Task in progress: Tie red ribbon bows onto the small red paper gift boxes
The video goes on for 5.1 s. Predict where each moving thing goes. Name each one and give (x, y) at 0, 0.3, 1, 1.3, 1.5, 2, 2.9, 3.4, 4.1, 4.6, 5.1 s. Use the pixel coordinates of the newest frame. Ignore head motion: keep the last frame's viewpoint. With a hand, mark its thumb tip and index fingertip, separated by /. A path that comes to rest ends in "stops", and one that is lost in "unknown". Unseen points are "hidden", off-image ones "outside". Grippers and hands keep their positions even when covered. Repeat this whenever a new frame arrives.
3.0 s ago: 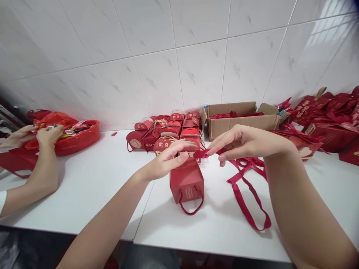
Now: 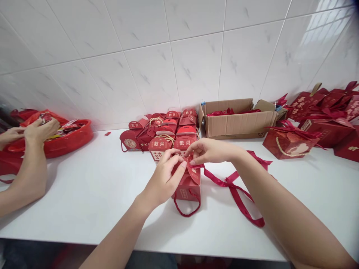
small red gift box with cord handle: (187, 180) (184, 178) (180, 181) (180, 181) (180, 181) (180, 182) (182, 181) (182, 181) (170, 177) (184, 179) (178, 186)
red satin ribbon: (231, 184) (230, 183) (213, 181) (212, 182) (211, 182) (210, 183) (208, 182) (177, 162) (163, 157) (169, 161) (169, 165)
left hand: (183, 164)/(188, 168) (180, 149)/(181, 156) (167, 161)/(160, 162) (166, 160)/(160, 161) (165, 160)/(160, 161) (165, 163)/(162, 161) (160, 155)/(163, 162) (121, 99)/(125, 109) (127, 109)/(121, 90) (131, 108)/(118, 88) (134, 94)/(101, 69)

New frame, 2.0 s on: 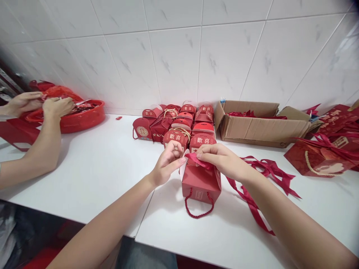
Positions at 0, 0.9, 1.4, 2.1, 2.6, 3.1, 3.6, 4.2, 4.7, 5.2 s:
small red gift box with cord handle: (201, 182) (201, 180) (201, 180) (197, 175) (215, 181) (214, 191) (211, 198) (212, 204) (215, 203) (210, 196)
red satin ribbon: (239, 189) (236, 188) (205, 160) (200, 153) (210, 159) (217, 166) (214, 171) (222, 174) (247, 144) (223, 137)
left hand: (186, 158)/(181, 155) (182, 148)/(182, 157) (159, 75)/(163, 88) (166, 89)/(167, 62) (173, 87)/(168, 57) (187, 68)/(154, 26) (213, 62)/(165, 37) (233, 74)/(192, 40) (245, 93)/(220, 47) (207, 112)/(222, 120)
right hand: (197, 158)/(209, 164) (226, 143)/(224, 158) (252, 158)/(241, 162) (338, 63)/(283, 109) (281, 98)/(287, 81) (294, 77)/(301, 67) (289, 68)/(290, 62) (277, 69)/(276, 67) (262, 80)/(239, 87) (240, 121)/(221, 123)

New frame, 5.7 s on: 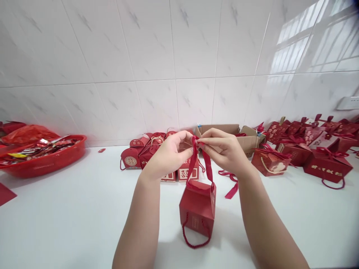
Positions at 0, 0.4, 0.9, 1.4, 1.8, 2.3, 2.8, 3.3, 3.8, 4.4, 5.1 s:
small red gift box with cord handle: (198, 207) (199, 215) (197, 206) (200, 207) (202, 210) (202, 210) (201, 209) (200, 222) (204, 221) (200, 219) (200, 221)
red satin ribbon: (199, 157) (199, 160) (199, 195) (200, 194) (204, 198) (204, 200) (203, 199) (204, 198) (202, 203) (203, 196) (212, 192)
left hand: (198, 149)/(199, 145) (182, 142)/(177, 136) (142, 197)/(143, 188) (137, 213)/(141, 203) (196, 196)/(188, 195) (200, 198)/(187, 197) (189, 190)/(179, 204) (192, 195)/(197, 208) (195, 210)/(203, 198) (199, 201)/(199, 199) (210, 204)/(204, 190)
right hand: (202, 146)/(191, 145) (228, 150)/(219, 147) (272, 211)/(278, 224) (267, 193)/(266, 187) (217, 208)/(222, 205) (210, 209)/(209, 192) (223, 201)/(233, 202) (215, 189)/(219, 201) (200, 208)/(205, 213) (218, 198)/(213, 188) (220, 195)/(213, 192)

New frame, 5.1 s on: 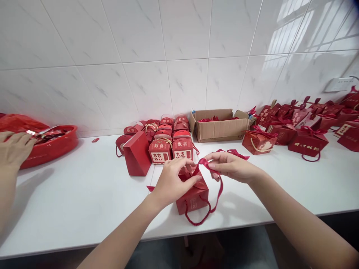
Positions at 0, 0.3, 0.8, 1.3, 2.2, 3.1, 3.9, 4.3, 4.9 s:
small red gift box with cord handle: (191, 191) (191, 191) (191, 191) (190, 191) (189, 192) (190, 192) (189, 191) (190, 191) (186, 197)
red satin ribbon: (202, 166) (197, 164) (192, 171) (189, 171) (190, 171) (188, 175) (188, 176) (187, 174) (187, 173)
left hand: (200, 176)/(195, 166) (190, 167)/(191, 168) (185, 172)/(184, 167) (179, 173)/(172, 180) (185, 148)/(187, 154) (187, 176)/(182, 174) (187, 176)/(183, 174) (182, 173)/(184, 172) (185, 178)/(183, 178)
right hand: (208, 167)/(203, 166) (204, 167)/(199, 165) (190, 176)/(190, 181) (188, 173)/(186, 175) (184, 176)/(196, 187) (189, 171)/(197, 170) (191, 177)/(186, 176) (189, 176)/(187, 179) (186, 176)/(185, 183)

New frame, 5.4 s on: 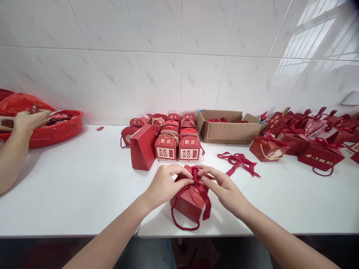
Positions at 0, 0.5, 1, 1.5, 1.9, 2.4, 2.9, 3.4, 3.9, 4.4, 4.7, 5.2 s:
red satin ribbon: (197, 182) (196, 182) (194, 185) (193, 188) (191, 187) (191, 187) (191, 184) (191, 184) (191, 186) (190, 183) stops
left hand: (190, 180)/(194, 181) (191, 177)/(193, 179) (190, 176)/(192, 175) (186, 177)/(192, 175) (188, 176)/(190, 174) (192, 174)/(188, 182) (193, 168)/(190, 177) (191, 168)/(190, 181) (190, 173)/(182, 180) (192, 177)/(188, 176) (196, 176)/(186, 176) (196, 173)/(182, 177)
right hand: (201, 177)/(196, 177) (204, 181)/(197, 171) (192, 176)/(187, 171) (195, 181)/(191, 187) (196, 182)/(188, 184) (195, 184)/(194, 182) (195, 182)/(196, 179) (197, 179)/(196, 181) (199, 180)/(193, 185) (198, 167)/(193, 170) (198, 168)/(191, 167) (203, 170)/(198, 169)

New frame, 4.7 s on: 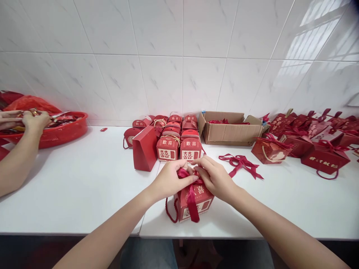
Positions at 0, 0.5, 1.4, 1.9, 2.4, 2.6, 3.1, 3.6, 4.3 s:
red satin ribbon: (191, 184) (190, 185) (191, 187) (193, 185) (197, 186) (200, 180) (200, 187) (199, 189) (202, 184)
left hand: (197, 177)/(187, 177) (197, 175)/(184, 178) (197, 183)/(186, 183) (196, 173)/(185, 180) (201, 183)/(188, 183) (195, 173)/(187, 182) (193, 188)/(189, 192) (193, 177)/(186, 188) (185, 177)/(186, 171)
right hand: (200, 169)/(192, 168) (204, 172)/(199, 171) (202, 165)/(208, 167) (202, 166)/(207, 162) (205, 165)/(218, 168) (217, 158)/(210, 155) (201, 187)/(196, 182) (198, 186)/(202, 188) (228, 201)/(208, 155)

